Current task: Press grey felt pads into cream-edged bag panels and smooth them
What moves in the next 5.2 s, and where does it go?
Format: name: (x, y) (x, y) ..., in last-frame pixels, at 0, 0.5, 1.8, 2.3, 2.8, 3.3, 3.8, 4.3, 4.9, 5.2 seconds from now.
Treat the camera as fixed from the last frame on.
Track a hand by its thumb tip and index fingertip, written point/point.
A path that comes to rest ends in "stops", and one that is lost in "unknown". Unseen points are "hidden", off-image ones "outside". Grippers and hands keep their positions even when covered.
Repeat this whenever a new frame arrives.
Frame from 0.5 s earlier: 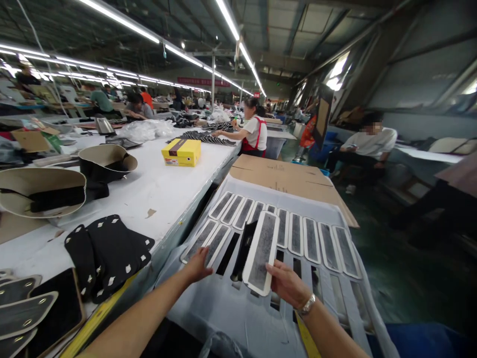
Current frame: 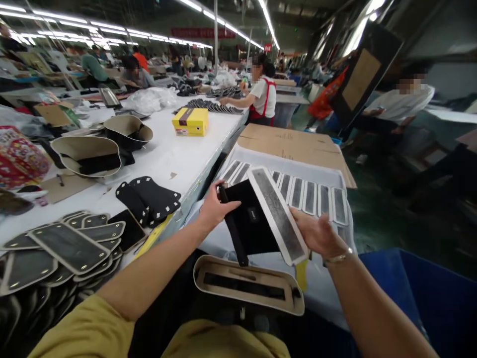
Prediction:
cream-edged grey felt panel with black lining: (273, 216) (264, 248) (242, 272) (243, 275) (234, 299) (232, 285) (231, 284) (226, 297) (219, 297) (222, 295)
black bag shell with cream interior: (248, 284) (248, 284) hidden (242, 308) (234, 319) (235, 303) (236, 305) (233, 313) (228, 310) (233, 307)
left hand: (241, 206)/(226, 185) (218, 265)/(227, 244) unknown
right hand: (312, 223)/(279, 213) (278, 279)/(286, 230) (268, 303)/(255, 251) (268, 304)/(250, 256) (274, 317)/(240, 280) (265, 303)/(237, 276) (257, 295)/(235, 271) (257, 312)/(232, 283) (242, 318)/(227, 285) (246, 318)/(228, 283)

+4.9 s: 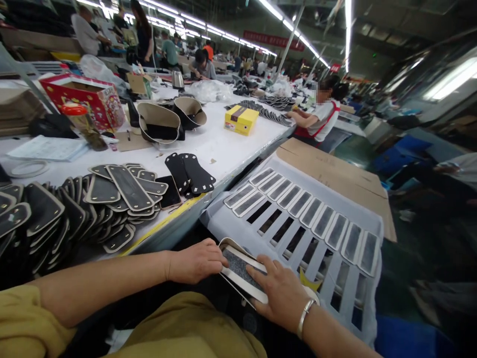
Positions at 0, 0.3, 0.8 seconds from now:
cream-edged grey felt panel with black lining: (244, 272) (245, 273) (256, 275)
black bag shell with cream interior: (243, 289) (245, 290) (254, 290)
left hand: (217, 270)/(219, 276) (243, 258)/(248, 246) (246, 288)/(244, 274)

